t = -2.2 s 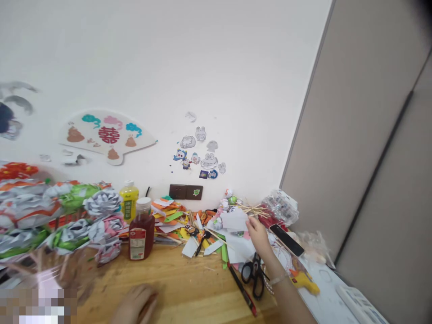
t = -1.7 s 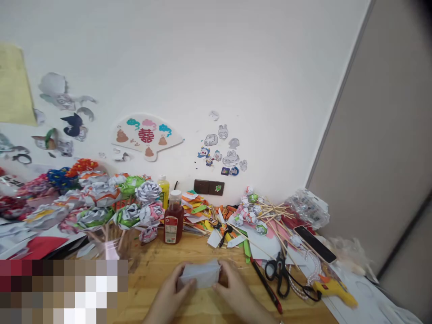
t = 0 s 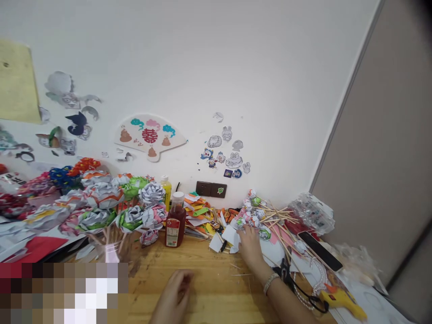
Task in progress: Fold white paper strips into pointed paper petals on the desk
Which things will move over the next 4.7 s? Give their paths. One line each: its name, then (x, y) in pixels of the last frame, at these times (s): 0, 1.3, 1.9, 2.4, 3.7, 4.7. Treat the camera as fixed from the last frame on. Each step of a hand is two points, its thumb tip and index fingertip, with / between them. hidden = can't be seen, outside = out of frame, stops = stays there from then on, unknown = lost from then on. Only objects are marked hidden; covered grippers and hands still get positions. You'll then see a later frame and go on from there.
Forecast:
white paper strip (folded petal): hidden (214, 298) (215, 299) (215, 299) (221, 299) (220, 314)
left hand: (188, 291)/(193, 279) (209, 323)/(218, 318) outside/(220, 310) outside/(220, 311) outside/(220, 310) (218, 311)/outside
right hand: (242, 242)/(235, 235) (229, 300)/(223, 302) (227, 295)/(222, 299) (227, 296)/(222, 300) (238, 305)/(237, 295) (219, 303)/(224, 316)

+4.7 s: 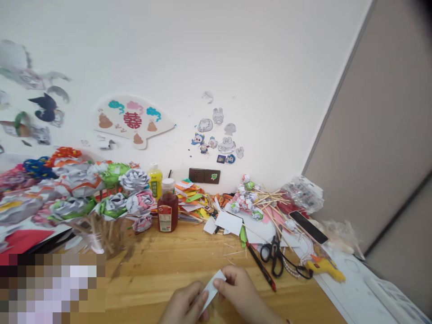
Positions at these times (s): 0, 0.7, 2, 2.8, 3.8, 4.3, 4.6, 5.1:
white paper strip (folded petal): (212, 289) (211, 295) (212, 280) (207, 283) (203, 290) stops
left hand: (210, 287)/(206, 313) (221, 303)/(209, 318) (207, 283)/(196, 296) (208, 289)/(197, 297) (205, 299)/(211, 287) (205, 295)/(209, 282) (204, 296)/(206, 292) (200, 297)/(210, 282)
right hand: (211, 280)/(216, 290) (210, 298)/(207, 290) (215, 279)/(217, 263) (221, 273)/(216, 266) (211, 289)/(207, 291) (212, 297)/(203, 286) (213, 294)/(204, 286) (213, 287)/(205, 283)

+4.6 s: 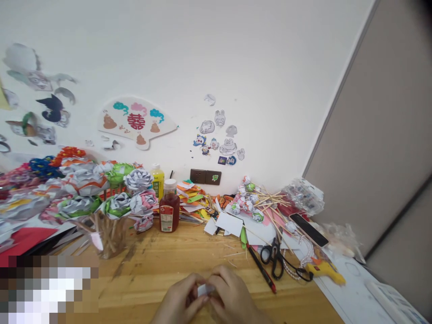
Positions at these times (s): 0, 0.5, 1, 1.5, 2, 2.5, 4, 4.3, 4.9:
white paper strip (folded petal): (203, 290) (205, 289) (206, 292) (208, 286) (210, 282) (211, 281) stops
left hand: (205, 296)/(207, 292) (200, 298)/(210, 283) (203, 290)/(204, 301) (204, 297)/(202, 308) (207, 301)/(211, 306) (207, 303)/(209, 307) (207, 294)/(208, 296) stops
right hand: (214, 295)/(204, 286) (214, 288)/(205, 283) (214, 288)/(206, 292) (222, 290)/(212, 300) (216, 308)/(211, 300) (219, 307)/(219, 301) (218, 292)/(215, 294) (217, 304)/(217, 313) outside/(213, 320)

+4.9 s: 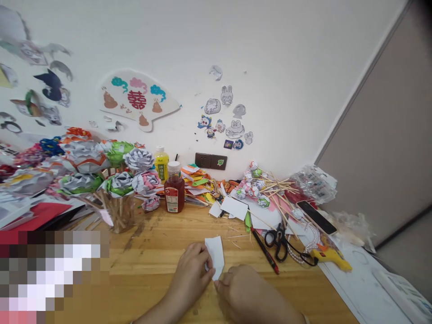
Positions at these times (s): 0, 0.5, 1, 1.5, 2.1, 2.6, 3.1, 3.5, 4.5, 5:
white paper strip (folded petal): (215, 257) (215, 256) (214, 257) (216, 258) (217, 268) (213, 264) (212, 265) (213, 262) (213, 264) (213, 271)
left hand: (208, 269)/(212, 270) (208, 270)/(211, 270) (199, 256)/(203, 253) (202, 271)/(210, 265) (209, 275)/(215, 286) (212, 282)/(208, 286) (211, 279)/(211, 286) (209, 272)/(210, 277) (209, 282)/(211, 283) (208, 296)/(206, 296)
right hand: (219, 304)/(216, 291) (233, 265)/(235, 271) (221, 287)/(223, 294) (236, 266)/(233, 270) (226, 267)/(220, 268) (219, 279)/(218, 284) (217, 282)/(217, 282) (217, 275)/(218, 274) (216, 280)/(216, 279) (220, 297)/(218, 287)

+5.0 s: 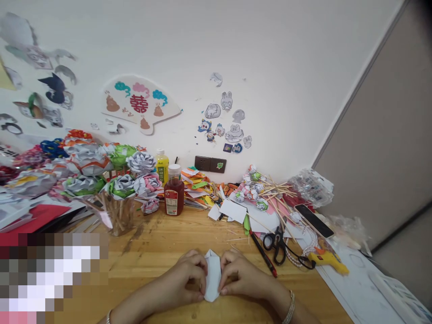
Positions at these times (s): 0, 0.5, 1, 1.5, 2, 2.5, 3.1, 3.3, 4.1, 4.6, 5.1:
left hand: (206, 300)/(205, 300) (211, 288)/(209, 288) (207, 282)/(209, 286) (212, 282)/(210, 285) (209, 281)/(210, 284) (209, 283)/(209, 284) (210, 282)/(209, 285) (211, 281)/(210, 286) (210, 292)/(208, 290) outside/(211, 303) outside/(219, 302)
right hand: (219, 301)/(216, 291) (213, 294)/(216, 287) (217, 287)/(217, 286) (214, 291)/(218, 284) (221, 283)/(218, 285) (217, 299)/(219, 306) (222, 302)/(224, 314) (219, 286)/(216, 281) (217, 289)/(215, 285) (217, 285)/(216, 286) (218, 285)/(217, 283)

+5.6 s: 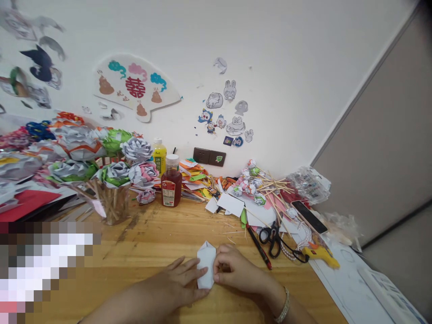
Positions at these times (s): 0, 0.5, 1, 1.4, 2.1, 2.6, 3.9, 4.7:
white paper strip (folded petal): (206, 265) (205, 263) (205, 261) (205, 264) (206, 264) (208, 278) (217, 273) (217, 274)
left hand: outside/(211, 292) outside/(212, 286) outside/(212, 284) outside/(210, 288) outside/(211, 290) (205, 280)/(210, 285) (198, 299)/(215, 263) (199, 301)/(214, 263)
right hand: (212, 283)/(214, 279) (210, 275)/(210, 276) (210, 275)/(211, 274) (211, 276)/(213, 272) (215, 273)/(222, 263) (213, 273)/(221, 262) (220, 259)/(212, 256) (216, 254)/(217, 258)

